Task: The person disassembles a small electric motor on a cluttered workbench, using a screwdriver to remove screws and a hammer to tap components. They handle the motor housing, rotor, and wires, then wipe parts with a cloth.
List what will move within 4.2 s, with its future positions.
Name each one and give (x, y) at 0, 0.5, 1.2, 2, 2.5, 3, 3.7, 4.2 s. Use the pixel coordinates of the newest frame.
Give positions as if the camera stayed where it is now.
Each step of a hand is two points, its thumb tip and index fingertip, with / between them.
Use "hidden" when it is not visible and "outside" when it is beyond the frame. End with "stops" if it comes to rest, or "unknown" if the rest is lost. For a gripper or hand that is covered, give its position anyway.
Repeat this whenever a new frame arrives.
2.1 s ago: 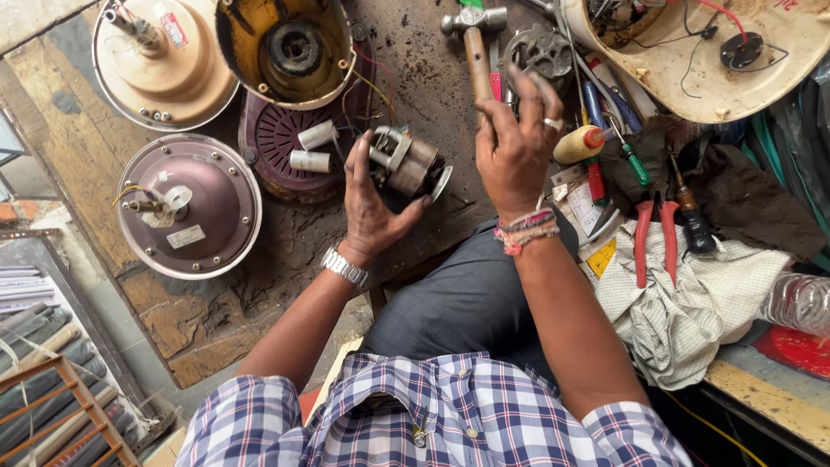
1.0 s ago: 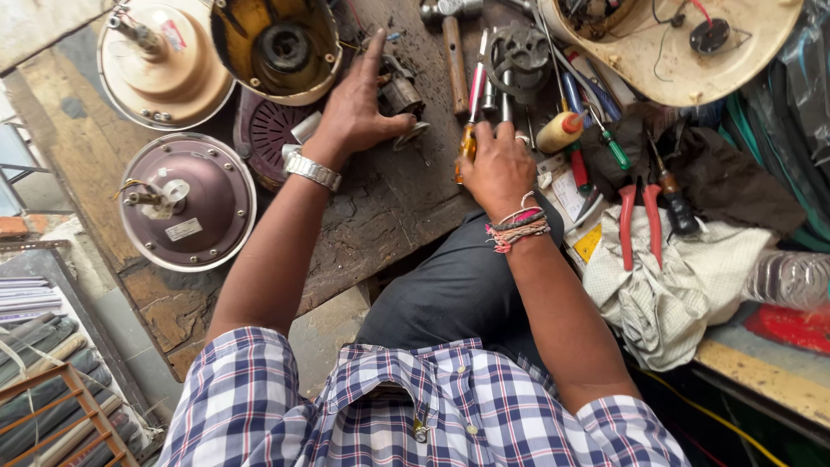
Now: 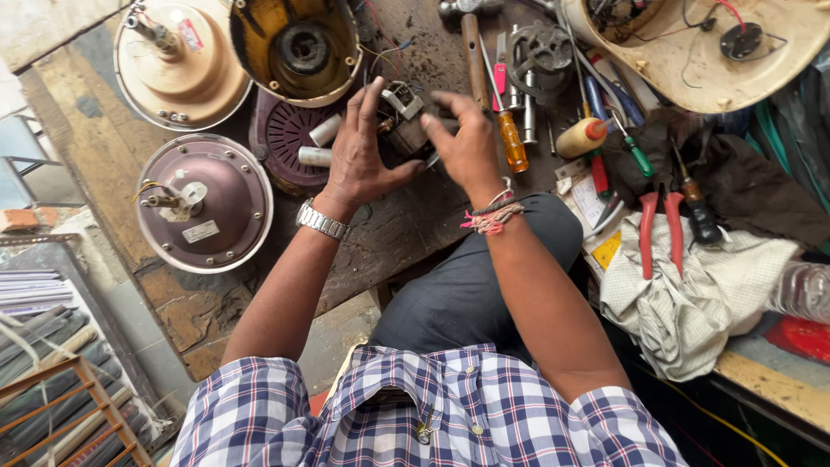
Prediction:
small electric motor: (410, 125) (406, 123) (421, 119) (417, 124) (417, 126) (434, 107) (455, 103) (455, 103)
cream plastic mixer housing: (694, 49) (694, 49) (694, 49) (694, 49) (694, 49) (694, 49) (694, 49) (711, 20)
left hand: (414, 167)/(373, 78) (411, 166)/(372, 75) (430, 152)/(391, 84) (434, 153)/(392, 101) (429, 165)/(378, 102) (444, 130)/(399, 60) outside outside
right hand: (425, 118)/(436, 98) (403, 151)/(428, 102) (421, 132)/(443, 100) (428, 112)/(442, 95) (448, 93)/(456, 81) (454, 91)/(462, 77) (388, 144)/(365, 106) (374, 159)/(370, 141)

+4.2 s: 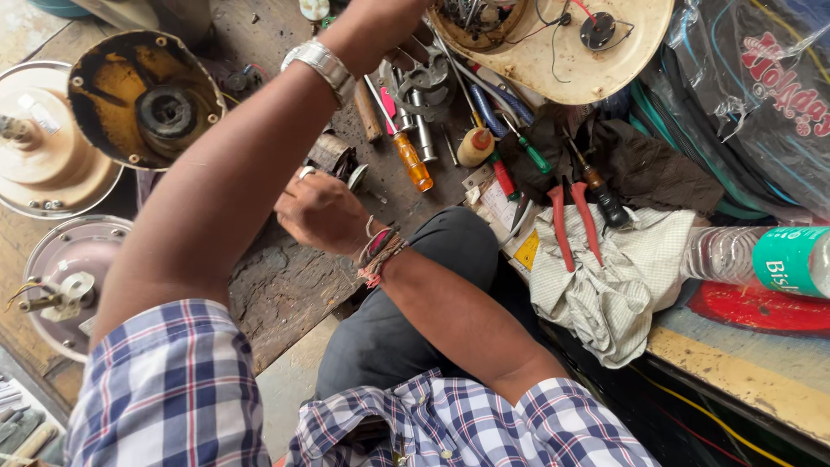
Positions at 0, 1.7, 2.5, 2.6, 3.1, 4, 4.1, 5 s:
oil bottle with red cap: (476, 147) (476, 147) (461, 116) (501, 64) (467, 79) stops
cream plastic mixer housing: (551, 39) (377, 16) (350, 33) stops
white power cord: hidden (400, 100) (400, 100) (400, 100) (400, 100) (439, 139) (451, 128) (465, 270)
red-handled screwdriver: (502, 175) (502, 175) (502, 175) (502, 175) (477, 188) (560, 149) stops
left hand: outside/(431, 12) outside (359, 220)/(298, 195) (361, 222)/(301, 196) (360, 215)/(305, 189) (358, 212)/(310, 190) (357, 211)/(308, 190) (545, 329)/(542, 314)
right hand: (281, 215)/(272, 200) (291, 196)/(279, 179) (452, 139)/(467, 105) (490, 69)/(523, 36) (470, 192)/(495, 174) (498, 206)/(511, 205) (521, 201)/(533, 200) (572, 252)/(528, 208)

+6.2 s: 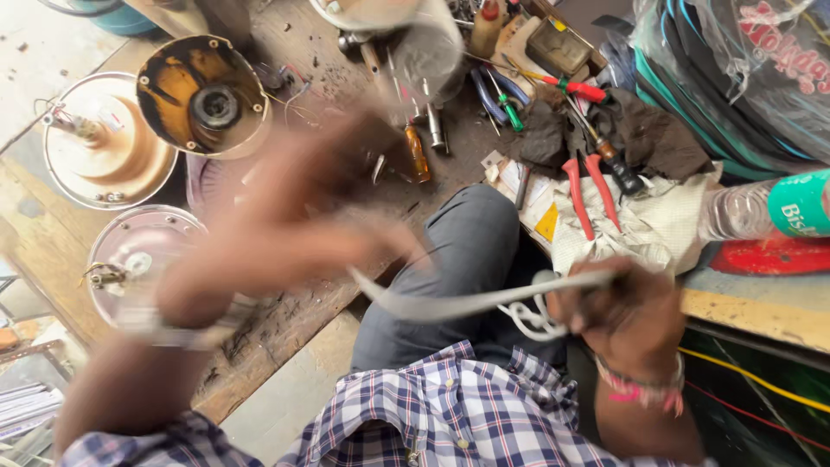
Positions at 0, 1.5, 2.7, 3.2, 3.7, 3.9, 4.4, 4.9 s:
orange-handled screwdriver: (412, 136) (412, 136) (412, 136) (412, 136) (412, 136) (412, 136) (405, 119) (443, 108)
white power cord: (486, 301) (455, 225) hidden hidden (254, 2) stops
steel cylindrical punch: (433, 119) (433, 119) (433, 119) (433, 119) (433, 119) (433, 119) (433, 119) (476, 79)
steel cylindrical punch: (411, 100) (411, 100) (411, 100) (411, 100) (411, 100) (411, 100) (411, 100) (456, 88)
left hand: (398, 273)/(396, 152) (460, 252)/(466, 203) (282, 95)/(269, 36) unknown
right hand: (588, 306)/(579, 281) (500, 297)/(511, 238) (447, 200)/(482, 164) (351, 212)/(350, 175) (358, 210)/(352, 184) (373, 187)/(373, 164) (399, 174)/(412, 132) (466, 137)/(475, 112)

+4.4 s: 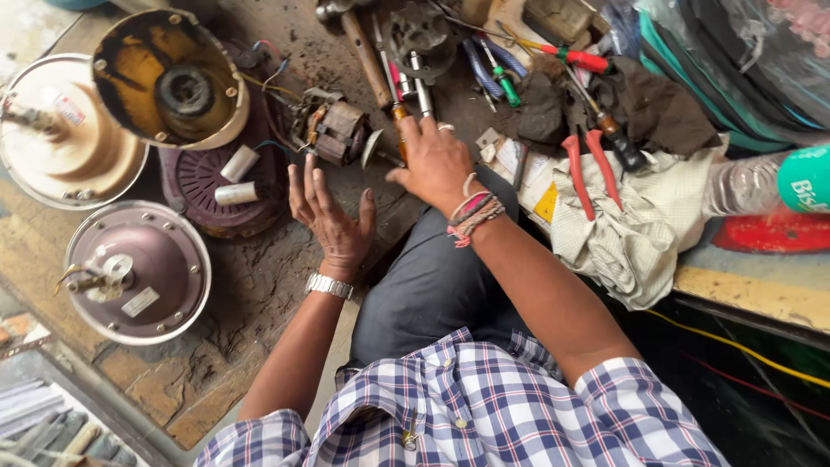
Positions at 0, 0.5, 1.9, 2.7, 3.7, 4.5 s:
small electric motor: (335, 131) (335, 131) (342, 135) (338, 127) (341, 124) (318, 70)
orange-handled screwdriver: (398, 114) (439, 98) hidden hidden hidden (449, 97)
round metal motor end bracket: (420, 42) (420, 42) (456, 76) (442, 79) (438, 84) (356, 197)
steel cylindrical punch: (423, 88) (475, 68) hidden hidden hidden (444, 57)
steel cylindrical punch: (405, 80) (453, 77) (404, 44) stops
left hand: (368, 190)/(316, 169) (365, 193)/(316, 172) (376, 165)/(277, 87) (336, 135)/(243, 76) (374, 151)/(277, 76) (335, 90)/(279, 42)
right hand: (394, 172)/(407, 127) (464, 128)/(473, 102) (447, 90)/(508, 46) (430, 95)/(489, 43) (429, 103)/(484, 46) (372, 226)/(341, 166)

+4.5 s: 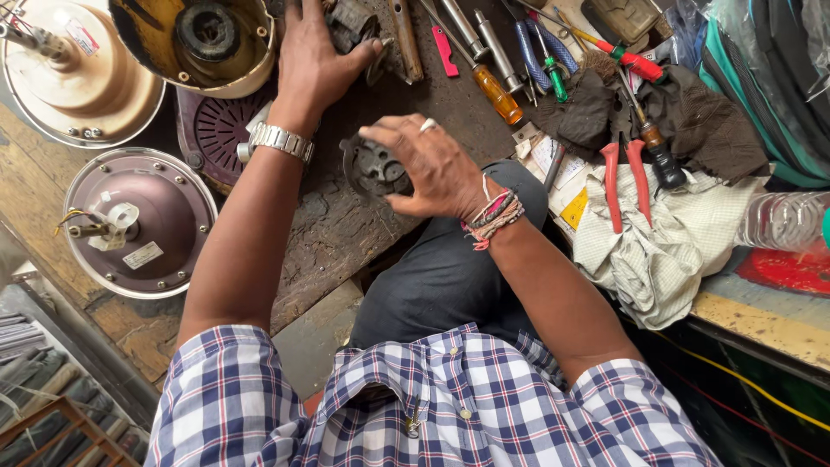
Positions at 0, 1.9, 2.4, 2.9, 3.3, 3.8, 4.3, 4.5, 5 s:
small electric motor: (353, 26) (360, 31) (355, 30) (350, 30) (347, 36) (342, 45) (342, 45) (338, 39) (339, 34)
round metal motor end bracket: (377, 163) (397, 171) stops
pink sandpaper piece: hidden hidden hidden hidden outside (453, 67) (424, 95) (432, 88) (425, 96)
left hand: (370, 48)/outside (387, 60)/outside (381, 60)/outside (377, 60)/outside (374, 62)/outside (366, 68)/(306, 3) (366, 64)/(307, 4) (360, 55)/(304, 5) (360, 44)/outside

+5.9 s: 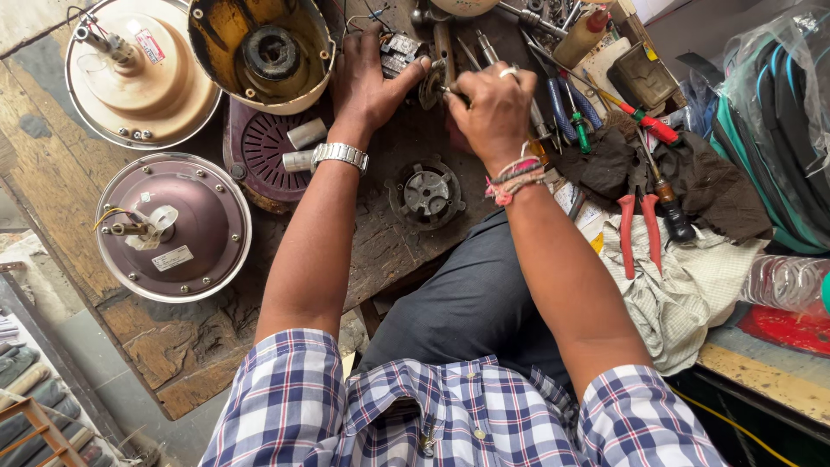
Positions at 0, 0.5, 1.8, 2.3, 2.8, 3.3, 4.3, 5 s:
pink sandpaper piece: (458, 132) (460, 143) (432, 140) (437, 147) (440, 147) (432, 143) (438, 130) (434, 149)
right hand: (447, 94)/(460, 92) (443, 95)/(450, 90) (428, 95)/(437, 103) (432, 96)/(441, 99) (427, 101)/(446, 100) (428, 92)/(444, 103) (426, 95)/(434, 113) (429, 106)/(442, 104)

